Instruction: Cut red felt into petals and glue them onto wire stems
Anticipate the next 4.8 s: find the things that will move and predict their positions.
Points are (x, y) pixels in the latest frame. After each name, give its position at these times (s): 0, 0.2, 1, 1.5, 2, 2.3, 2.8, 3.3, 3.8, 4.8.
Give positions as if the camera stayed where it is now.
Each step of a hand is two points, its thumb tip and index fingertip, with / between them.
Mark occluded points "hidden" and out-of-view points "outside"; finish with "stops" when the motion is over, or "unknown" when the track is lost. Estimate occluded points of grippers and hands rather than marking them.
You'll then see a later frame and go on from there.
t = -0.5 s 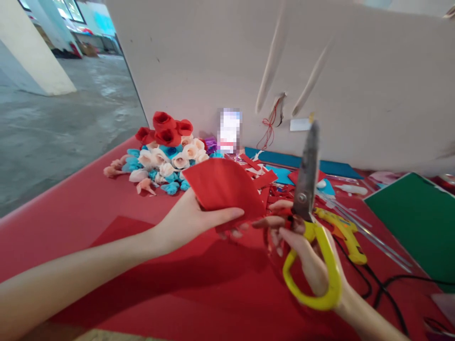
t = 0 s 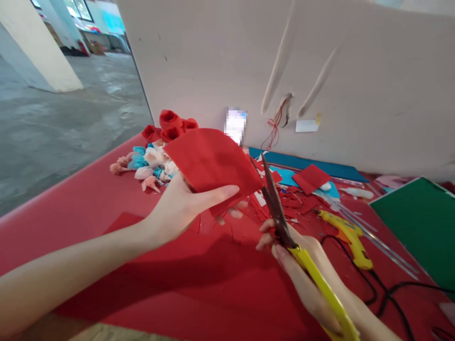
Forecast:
yellow-handled scissors: (287, 242) (288, 244) (287, 246) (288, 245) (300, 227) (306, 231) (316, 231) (314, 227) (305, 233) (320, 240)
folded red felt petal piece: (212, 166) (213, 168) (216, 171) (218, 172) (227, 179) (250, 221) (257, 231) (257, 242) (293, 285) (260, 235)
left hand: (238, 188)/(236, 189) (239, 190)/(234, 192) (242, 193)/(239, 195) (241, 195)/(240, 196) (245, 201)/(245, 203) (256, 245)/(255, 250) (267, 246)/(266, 251) (249, 242)/(268, 241) (267, 279)/(267, 267) (261, 247)/(246, 266)
right hand: (276, 246)/(263, 243) (278, 247)/(265, 246) (280, 248)/(268, 249) (278, 244)/(270, 248) (283, 236)/(273, 219) (272, 239)/(275, 216) (275, 238)/(277, 216) (274, 245)/(275, 218) (279, 230)/(270, 225) (275, 242)/(278, 216)

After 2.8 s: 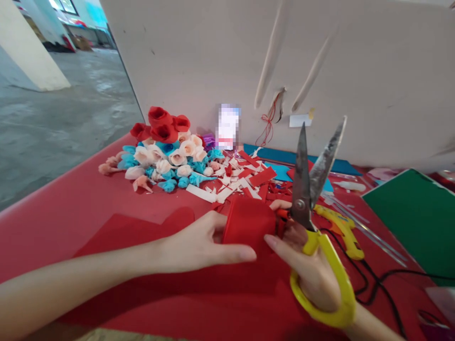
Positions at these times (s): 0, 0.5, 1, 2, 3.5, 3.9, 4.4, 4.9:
yellow-handled scissors: (307, 225) (305, 221) (296, 228) (310, 234) (275, 240) (276, 242) stops
folded red felt petal piece: (249, 227) (249, 238) (284, 279) (252, 231) (233, 197) (233, 197) (230, 191) (229, 183)
left hand: (257, 242)/(258, 247) (241, 239)/(260, 237) (259, 275)/(260, 262) (253, 243)/(238, 263) (238, 207)/(218, 228) (237, 207)/(222, 229) (235, 201)/(230, 219) (228, 190)/(223, 208)
right hand: (267, 233)/(270, 212) (266, 240)/(267, 214) (270, 226)/(262, 221) (267, 238)/(271, 211) (259, 236)/(262, 249) (259, 237)/(258, 251) (256, 238)/(249, 249) (258, 243)/(248, 249)

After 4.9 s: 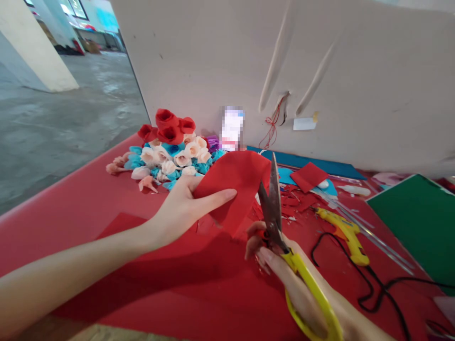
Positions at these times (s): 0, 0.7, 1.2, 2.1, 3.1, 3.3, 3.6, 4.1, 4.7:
yellow-handled scissors: (282, 246) (284, 243) (286, 241) (284, 241) (282, 245) (283, 243) (284, 243) (285, 242) (284, 214)
folded red felt petal piece: (235, 185) (237, 198) (229, 182) (226, 192) (225, 194) (225, 196) (225, 195) (224, 185) (225, 178)
left hand: (234, 192)/(229, 209) (238, 207)/(216, 223) (236, 190)/(229, 193) (225, 195)/(218, 193) (220, 199)/(207, 194) (221, 200)/(208, 194) (220, 200)/(203, 195) (216, 190)/(196, 192) (221, 181)/(219, 181)
right hand: (262, 245)/(252, 251) (263, 236)/(253, 239) (265, 232)/(259, 242) (264, 237)/(263, 255) (265, 242)/(259, 252) (265, 240)/(260, 253) (265, 237)/(264, 256) (265, 235)/(268, 261) (268, 213)/(262, 218)

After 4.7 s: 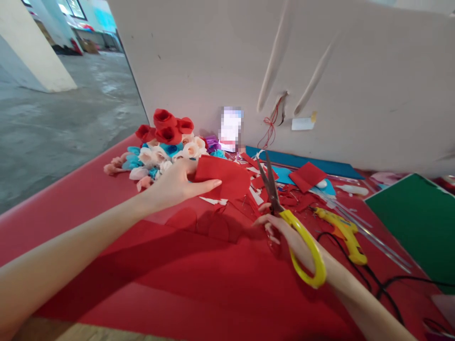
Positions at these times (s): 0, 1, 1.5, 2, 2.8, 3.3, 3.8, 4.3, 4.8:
yellow-handled scissors: (282, 214) (312, 221) (309, 224) (296, 232) (271, 249) (271, 241) (275, 241) (275, 232) (289, 231)
folded red felt petal piece: (223, 178) (251, 223) (256, 224) (246, 251) (244, 274) (244, 258) (247, 270) (248, 259) (246, 230)
right hand: (266, 213)/(261, 218) (272, 226)/(275, 203) (272, 235)/(276, 207) (264, 247)/(258, 221) (262, 268)/(246, 246) (266, 259)/(255, 241) (272, 262)/(253, 241) (260, 251)/(255, 230) (261, 242)/(257, 217)

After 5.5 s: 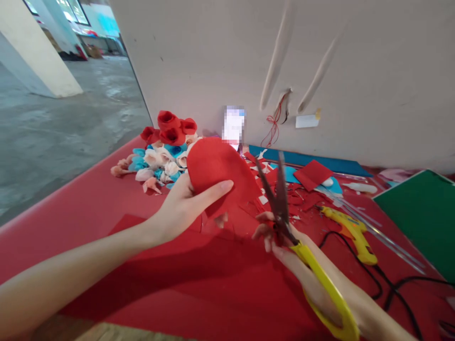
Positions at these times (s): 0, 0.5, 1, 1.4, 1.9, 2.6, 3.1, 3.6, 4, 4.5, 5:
yellow-handled scissors: (290, 241) (284, 245) (284, 245) (284, 245) (280, 234) (277, 235) (277, 234) (278, 233) (278, 233) (278, 235) (286, 218)
folded red felt petal piece: (220, 176) (220, 180) (222, 183) (221, 181) (223, 181) (224, 183) (220, 180) (224, 186) (224, 188) (225, 188) (223, 181)
left hand: (231, 185)/(227, 207) (231, 186)/(227, 208) (234, 189)/(230, 219) (234, 189)/(226, 218) (233, 187)/(227, 211) (235, 192)/(232, 201) (231, 188)/(224, 202) (234, 195)/(229, 212) (236, 196)/(229, 219) (237, 197)/(231, 218) (233, 188)/(230, 205)
right hand: (273, 241)/(261, 229) (270, 239)/(266, 227) (281, 247)/(271, 231) (282, 244)/(273, 230) (272, 231)/(271, 234) (275, 233)/(272, 214) (279, 233)/(275, 215) (283, 235)/(276, 215) (287, 236)/(276, 217) (290, 240)/(276, 223) (272, 221)/(266, 219)

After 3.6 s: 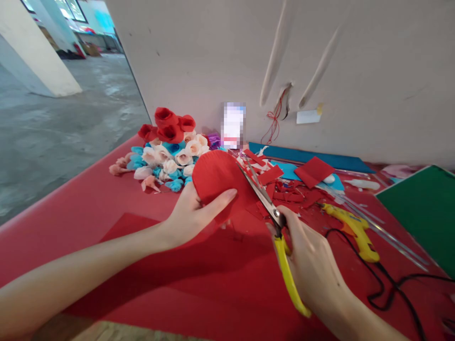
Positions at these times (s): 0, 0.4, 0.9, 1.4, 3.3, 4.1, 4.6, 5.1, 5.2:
yellow-handled scissors: (278, 231) (278, 231) (278, 233) (287, 215) (311, 226) (316, 227) (315, 228) (278, 245) (276, 248)
folded red felt petal piece: (222, 184) (223, 185) (224, 186) (221, 179) (254, 255) (252, 239) (250, 246) (218, 180) (218, 181)
left hand: (233, 192)/(228, 210) (235, 194)/(228, 218) (236, 195)/(229, 216) (232, 185)/(229, 203) (256, 229)/(261, 247) (257, 236)/(253, 242) (258, 241)/(261, 242) (223, 174)/(225, 180) (223, 174)/(224, 175)
right hand: (284, 233)/(276, 213) (287, 234)/(277, 215) (291, 238)/(276, 221) (272, 219)/(266, 217) (275, 236)/(276, 216) (277, 233)/(281, 213) (275, 232)/(281, 215) (262, 244)/(258, 248) (260, 249)/(256, 251)

